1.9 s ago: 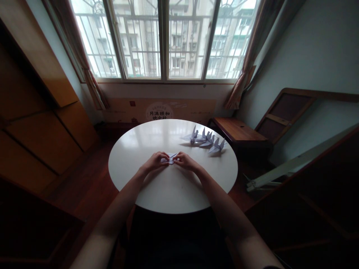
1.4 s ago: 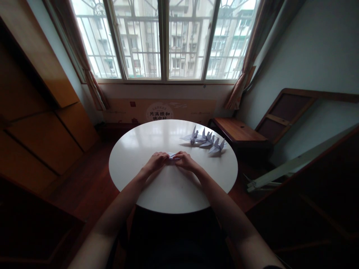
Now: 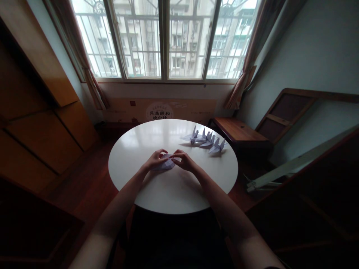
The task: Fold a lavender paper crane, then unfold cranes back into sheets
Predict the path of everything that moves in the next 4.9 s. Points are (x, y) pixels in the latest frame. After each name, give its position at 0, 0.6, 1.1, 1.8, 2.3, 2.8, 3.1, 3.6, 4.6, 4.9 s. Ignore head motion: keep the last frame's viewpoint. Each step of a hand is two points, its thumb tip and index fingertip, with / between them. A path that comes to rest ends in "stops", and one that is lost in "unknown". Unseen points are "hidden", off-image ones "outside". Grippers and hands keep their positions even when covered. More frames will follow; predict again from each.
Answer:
left hand: (169, 159)/(168, 155) (167, 159)/(168, 155) (170, 166)/(169, 162) (168, 163)/(170, 160) (169, 164)/(170, 160) (170, 163)/(169, 163) (170, 162)/(169, 162) (170, 162)/(169, 162) (168, 162)/(172, 163) (169, 162)/(172, 162)
right hand: (172, 160)/(169, 159) (170, 166)/(169, 167) (173, 163)/(171, 163) (174, 162)/(172, 163) (173, 163)/(172, 162) (173, 164)/(172, 163) (173, 162)/(173, 162) stops

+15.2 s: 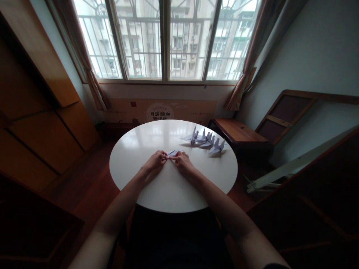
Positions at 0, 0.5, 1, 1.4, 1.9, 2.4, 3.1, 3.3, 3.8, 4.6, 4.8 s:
right hand: (175, 161)/(168, 157) (179, 156)/(177, 156) (177, 160)/(170, 156) (177, 158)/(174, 155) (176, 157)/(178, 152) (174, 160)/(172, 156) (174, 159)/(173, 157) (174, 159)/(172, 157) (173, 161)/(172, 159) (176, 160)/(175, 156) (176, 160)/(175, 155)

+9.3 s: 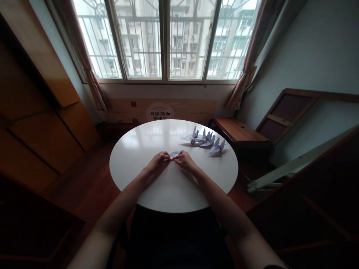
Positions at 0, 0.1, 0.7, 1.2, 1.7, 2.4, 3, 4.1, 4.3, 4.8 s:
left hand: (170, 161)/(172, 161) (169, 162)/(172, 162) (166, 161)/(169, 162) (168, 162)/(174, 159) (165, 160)/(171, 159) (164, 159)/(173, 157) (163, 158)/(173, 157) (167, 160)/(173, 159) stops
right hand: (174, 159)/(173, 158) (174, 159)/(173, 158) (179, 157)/(179, 157) (180, 158)/(180, 156) (184, 155)/(182, 153) (184, 156)/(181, 156) (185, 156)/(181, 155) (182, 157)/(181, 155) (184, 156)/(181, 154) (173, 163)/(171, 160)

